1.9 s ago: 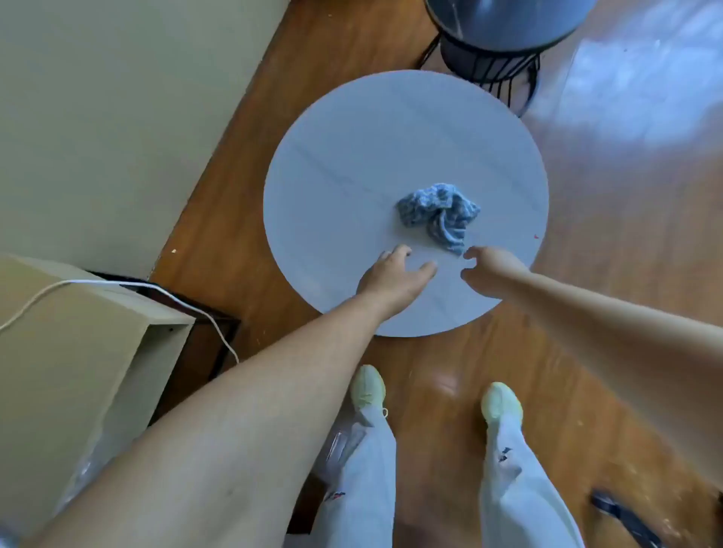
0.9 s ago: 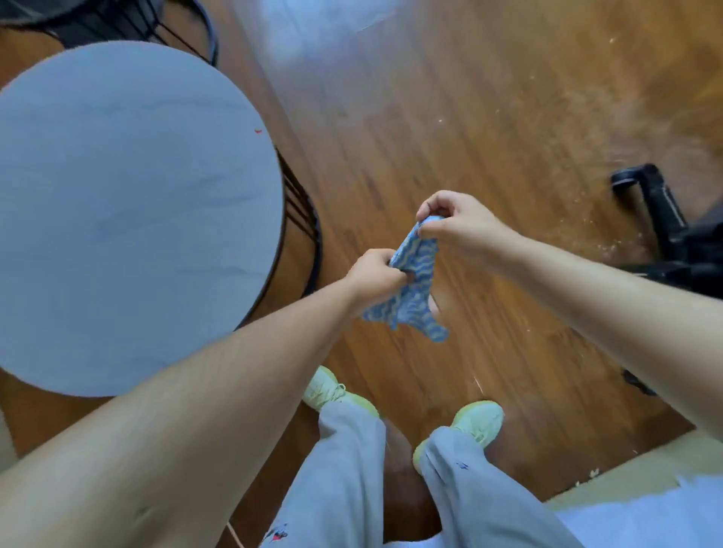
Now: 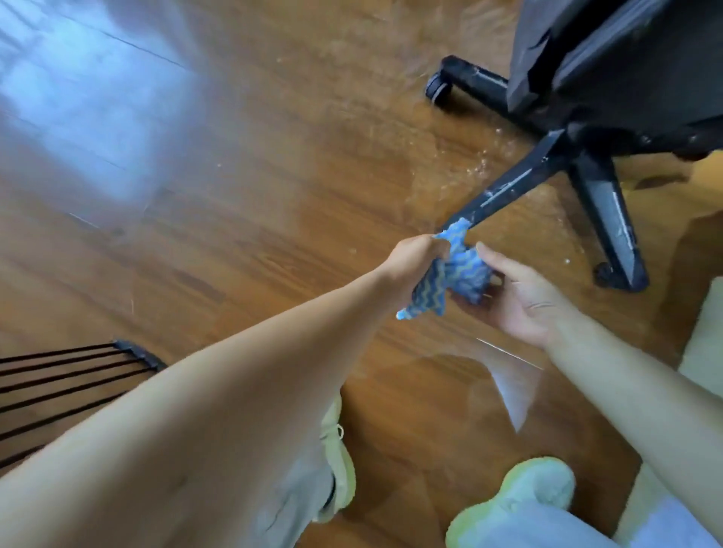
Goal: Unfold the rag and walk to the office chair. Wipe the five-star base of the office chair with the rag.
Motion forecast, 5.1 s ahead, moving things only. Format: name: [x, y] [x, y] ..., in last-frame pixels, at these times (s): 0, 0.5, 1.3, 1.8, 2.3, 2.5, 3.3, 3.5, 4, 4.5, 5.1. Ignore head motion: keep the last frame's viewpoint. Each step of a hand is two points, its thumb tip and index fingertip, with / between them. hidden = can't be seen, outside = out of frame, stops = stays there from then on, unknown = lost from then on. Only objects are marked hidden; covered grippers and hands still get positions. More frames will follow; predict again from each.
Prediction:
blue wavy-striped rag: [454, 271] [511, 251] [558, 239] [557, 259] [555, 268] [555, 272] [537, 283] [546, 260] [549, 249] [553, 250] [516, 255]
left hand: [441, 263]/[445, 260] [495, 206]/[502, 210] [499, 217]/[492, 218] [547, 205]/[546, 209] [553, 210]/[561, 217] [545, 207]/[561, 211] [554, 200]/[561, 212] [551, 195]/[559, 200] [534, 178]/[537, 190] [546, 170]/[558, 183] [507, 216]/[499, 211]
right hand: [471, 255]/[460, 256] [512, 217]/[519, 208] [604, 208]/[596, 202] [586, 205]/[590, 203] [569, 218]/[572, 207] [566, 212]/[563, 200] [549, 215]/[552, 199] [568, 219]/[562, 201] [567, 204]/[561, 194] [600, 181]/[581, 182] [532, 223]/[532, 214]

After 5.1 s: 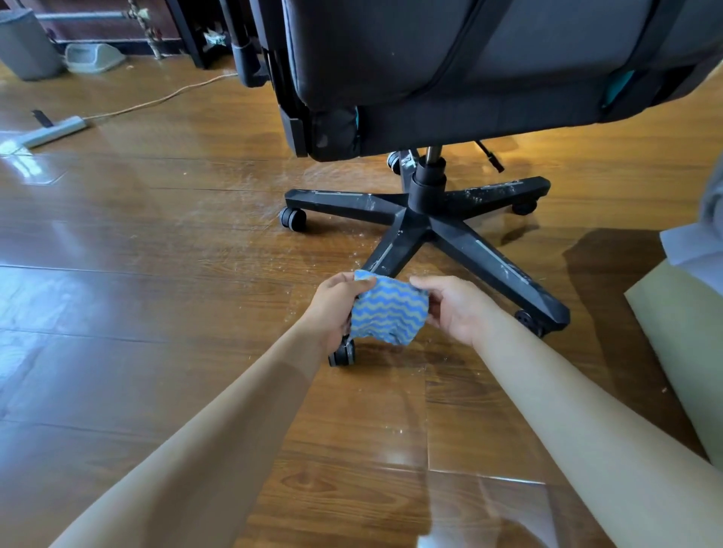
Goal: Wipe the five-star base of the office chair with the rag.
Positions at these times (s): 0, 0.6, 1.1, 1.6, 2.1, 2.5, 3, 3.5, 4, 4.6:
blue wavy-striped rag: [389, 308] [390, 292] [365, 306] [333, 302] [353, 267] [349, 279] [338, 298] [334, 311] [359, 268] [378, 258]
left hand: [376, 283]/[370, 284] [373, 279]/[376, 270] [342, 283]/[337, 285] [311, 303]/[303, 284] [319, 305]/[327, 303] [317, 308]/[338, 310] [308, 294]/[336, 310] [300, 276]/[333, 299] [298, 265]/[333, 294] [335, 265]/[354, 284]
right hand: [408, 282]/[408, 278] [419, 276]/[413, 273] [384, 279]/[382, 278] [344, 323]/[338, 307] [356, 276]/[360, 266] [373, 294]/[356, 279] [356, 327]/[338, 309] [346, 350]/[330, 327] [379, 276]/[364, 267] [390, 279]/[386, 268]

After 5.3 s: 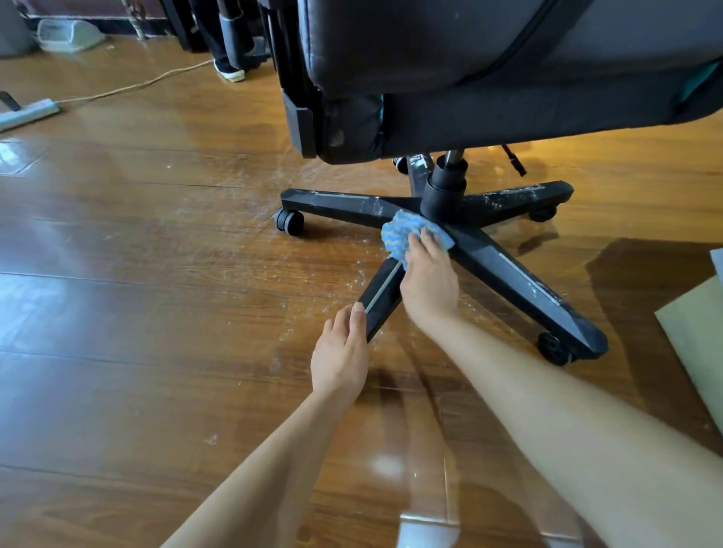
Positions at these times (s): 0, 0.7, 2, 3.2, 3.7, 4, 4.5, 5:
blue wavy-striped rag: [404, 232] [386, 251] [335, 322] [386, 243] [397, 230] [391, 255] [421, 251] [419, 260]
left hand: [355, 305]/[360, 305] [363, 346]/[353, 313] [358, 362]/[303, 333] [369, 336]/[350, 315] [376, 332]/[354, 310] [376, 319]/[357, 310] [374, 311]/[361, 310] [371, 313]/[374, 293]
right hand: [415, 260]/[416, 232] [410, 274]/[398, 274] [357, 313]/[343, 315] [404, 257]/[396, 253] [427, 237]/[406, 222] [409, 292]/[401, 253] [424, 292]/[432, 266] [405, 302]/[420, 272]

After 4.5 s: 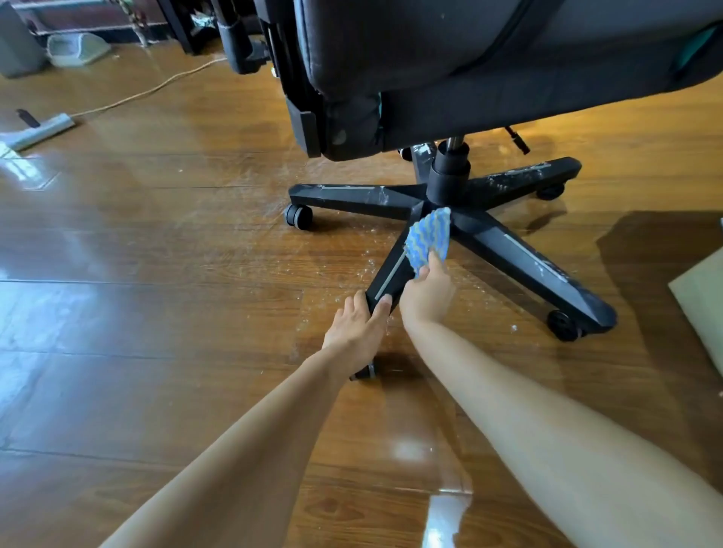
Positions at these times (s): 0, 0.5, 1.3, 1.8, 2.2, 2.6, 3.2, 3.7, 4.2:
blue wavy-striped rag: [427, 237] [426, 246] [393, 311] [398, 302] [374, 312] [398, 301] [435, 284] [427, 288] [407, 250]
black office chair: [453, 153] [453, 153] [453, 153] [453, 153] [448, 161] [441, 171] [428, 189] [420, 185] [420, 185]
left hand: [384, 298]/[372, 297] [381, 299]/[383, 281] [352, 280]/[373, 278] [352, 293]/[374, 300] [321, 287]/[351, 314] unknown
right hand: [432, 276]/[439, 251] [414, 287]/[427, 258] [380, 338]/[369, 326] [382, 331]/[378, 325] [352, 337]/[353, 330] unknown

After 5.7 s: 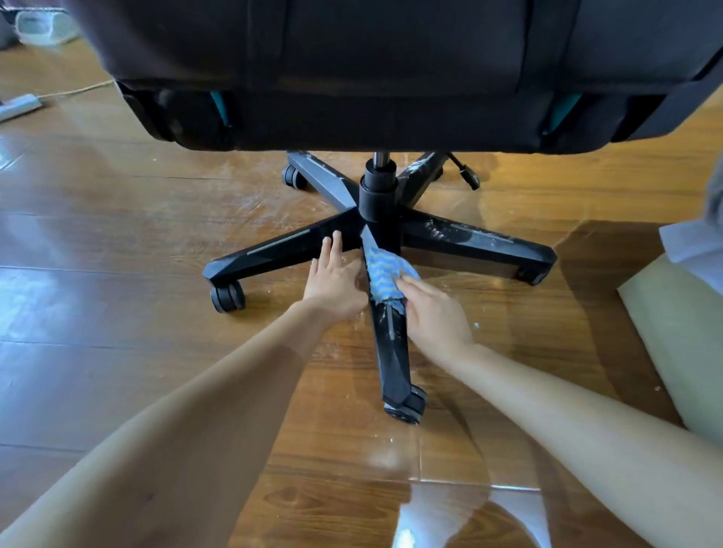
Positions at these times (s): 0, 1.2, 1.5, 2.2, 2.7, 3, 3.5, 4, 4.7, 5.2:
blue wavy-striped rag: [385, 275] [386, 298] [384, 283] [383, 284] [387, 357] [367, 292] [380, 351] [379, 366] [366, 272] [366, 260]
left hand: [356, 293]/[364, 267] [369, 309]/[367, 289] [369, 314]/[366, 293] [370, 322]/[371, 308] [368, 340]/[381, 342] [356, 353]/[367, 338] [360, 336]/[375, 332] [343, 318]/[370, 331] [352, 335]/[363, 327] [328, 332]/[340, 315]
right hand: [414, 303]/[397, 277] [414, 324]/[397, 298] [413, 306]/[396, 284] [406, 308]/[394, 285] [418, 386]/[395, 360] [390, 310]/[369, 295] [414, 366]/[383, 356] [418, 380]/[389, 369] [383, 300]/[366, 285] [367, 302]/[367, 304]

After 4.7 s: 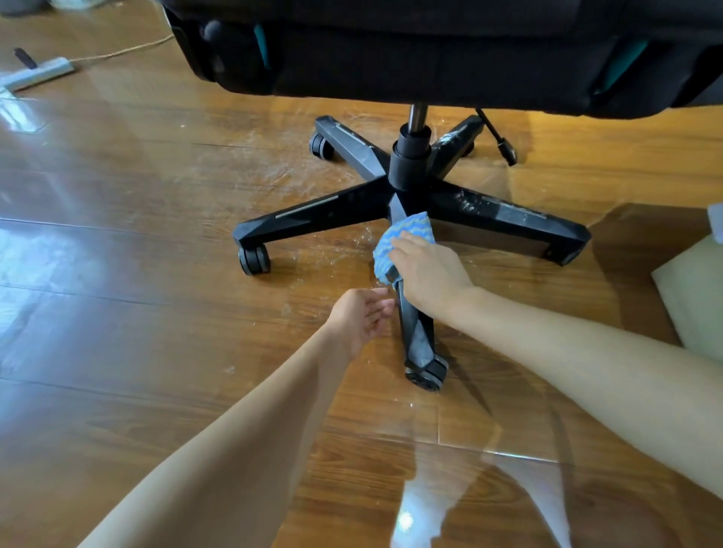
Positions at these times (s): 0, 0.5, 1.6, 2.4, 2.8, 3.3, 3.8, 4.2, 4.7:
blue wavy-striped rag: [395, 240] [396, 227] [392, 207] [406, 286] [420, 294] [422, 225] [417, 207] [422, 240] [426, 241]
left hand: [378, 302]/[388, 295] [354, 298]/[366, 282] [345, 303]/[363, 290] [367, 286]/[377, 272] [389, 282]/[408, 267] [393, 261]/[395, 244] [427, 277]/[382, 243] [401, 265]/[392, 248] [390, 273]/[392, 260]
right hand: [411, 268]/[394, 253] [395, 270]/[394, 271] [386, 252]/[385, 233] [421, 316]/[412, 291] [421, 315]/[432, 285] [431, 235]/[429, 251] [424, 214]/[431, 203] [435, 253]/[429, 237] [440, 264]/[424, 251]

